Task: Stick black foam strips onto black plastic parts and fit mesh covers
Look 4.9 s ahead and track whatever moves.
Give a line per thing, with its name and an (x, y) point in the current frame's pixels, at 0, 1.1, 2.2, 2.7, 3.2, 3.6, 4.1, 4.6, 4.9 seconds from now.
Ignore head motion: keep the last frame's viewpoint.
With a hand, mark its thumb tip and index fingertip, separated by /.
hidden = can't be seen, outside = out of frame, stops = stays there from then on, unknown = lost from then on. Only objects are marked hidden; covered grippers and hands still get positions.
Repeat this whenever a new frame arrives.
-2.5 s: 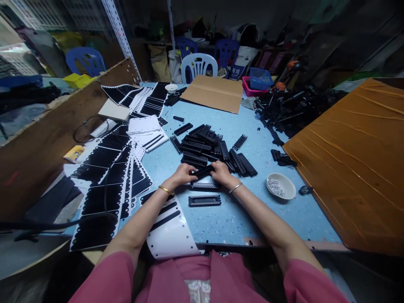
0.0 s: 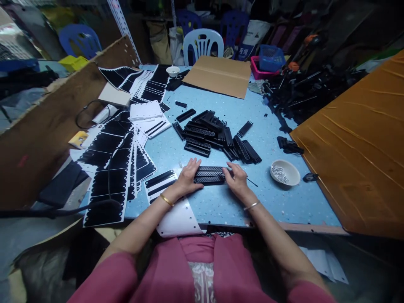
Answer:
black plastic part with patterned face: (209, 182) (211, 191) (211, 191) (211, 191) (212, 195) stops
black plastic part with patterned face: (209, 176) (209, 182) (209, 182) (209, 182) (212, 187) stops
black plastic part with patterned face: (210, 169) (214, 164) (208, 173) (208, 173) (213, 180) stops
black plastic part with patterned face: (197, 149) (197, 149) (202, 155) (211, 168) (213, 173) stops
left hand: (201, 186)/(201, 163) (206, 168)/(205, 171) (192, 155)/(198, 153) (202, 165)/(201, 167) (199, 173)/(202, 166) (198, 171)/(202, 170) (167, 187)/(171, 184) (176, 231)/(175, 228) (208, 190)/(208, 190)
right hand: (223, 170)/(223, 166) (215, 169)/(213, 163) (218, 166)/(215, 164) (220, 171)/(218, 169) (231, 169)/(220, 171) (234, 170)/(221, 172) (223, 195)/(218, 193) (268, 190)/(262, 186) (276, 173)/(274, 170)

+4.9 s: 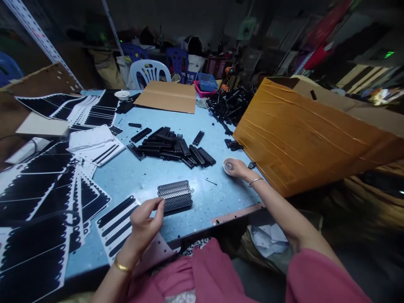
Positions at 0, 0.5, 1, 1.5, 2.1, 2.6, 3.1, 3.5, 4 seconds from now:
left hand: (163, 202)/(164, 203) (154, 190)/(157, 194) (148, 197)/(151, 201) (162, 198)/(168, 188) (167, 195)/(174, 188) (161, 196)/(171, 186) stops
right hand: (228, 171)/(227, 168) (230, 171)/(229, 172) (228, 166)/(230, 167) (175, 193)/(174, 195) (182, 187)/(178, 188) (185, 189)/(177, 188) (193, 190)/(180, 186) (199, 188)/(188, 182) (198, 186)/(189, 186)

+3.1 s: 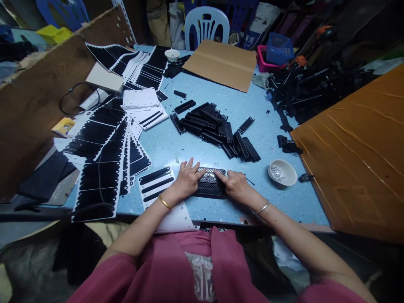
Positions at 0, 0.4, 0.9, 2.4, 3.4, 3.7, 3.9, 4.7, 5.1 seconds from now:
left hand: (195, 177)/(207, 171) (194, 177)/(207, 170) (194, 178)/(206, 170) (185, 177)/(197, 169) (187, 177)/(198, 170) (186, 177)/(198, 169) (185, 177)/(198, 169) (187, 178)/(199, 172) (186, 172)/(197, 169)
right hand: (228, 181)/(215, 171) (236, 181)/(224, 171) (236, 179)/(224, 175) (226, 177)/(224, 178) (222, 173)/(224, 171) (221, 171)/(223, 172) (221, 172)/(224, 172) (224, 171)/(222, 174) (224, 171)/(222, 173)

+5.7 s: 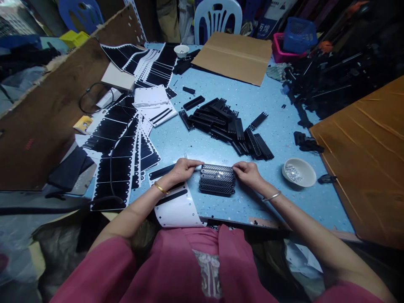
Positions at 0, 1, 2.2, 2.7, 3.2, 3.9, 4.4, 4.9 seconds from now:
left hand: (194, 167)/(204, 164) (204, 178)/(218, 172) (200, 179)/(214, 173) (199, 179)/(212, 171) (196, 179)/(210, 171) (201, 174)/(209, 169) (210, 174)/(213, 176) (203, 181)/(212, 177)
right hand: (234, 168)/(231, 171) (234, 180)/(223, 173) (231, 181)/(223, 174) (242, 182)/(233, 175) (244, 186)/(233, 176) (230, 176)/(226, 176) (223, 176)/(221, 177) (229, 181)/(228, 177)

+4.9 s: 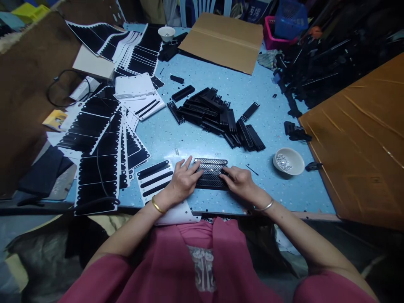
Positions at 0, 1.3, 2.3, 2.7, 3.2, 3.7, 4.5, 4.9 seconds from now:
left hand: (196, 177)/(204, 172) (193, 180)/(202, 173) (188, 178)/(196, 170) stops
right hand: (222, 174)/(221, 170) (238, 189)/(226, 173) (238, 188)/(226, 173) (242, 188)/(226, 173) (240, 183)/(223, 173) (236, 180)/(222, 174) (229, 179)/(224, 175) (225, 175)/(227, 174)

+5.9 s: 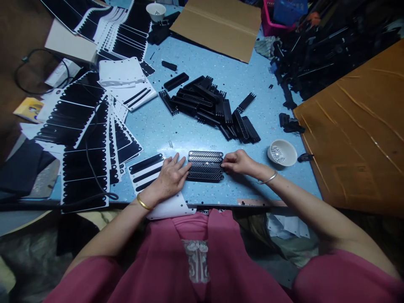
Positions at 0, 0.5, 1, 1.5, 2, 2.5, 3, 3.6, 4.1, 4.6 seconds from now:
left hand: (186, 172)/(194, 164) (187, 172)/(193, 164) (186, 172)/(193, 164) (187, 172)/(193, 164) (188, 170)/(193, 164) (201, 166)/(203, 169) (194, 173)/(200, 168) (189, 182)/(201, 172) (181, 178)/(193, 172) (176, 179)/(190, 172)
right hand: (220, 166)/(224, 168) (217, 168)/(223, 169) (218, 168)/(223, 168) (217, 168)/(224, 168) (218, 164)/(215, 163) (214, 167)/(211, 167) (216, 173)/(212, 169) (234, 184)/(220, 173) (235, 185)/(219, 173) (230, 182)/(218, 174)

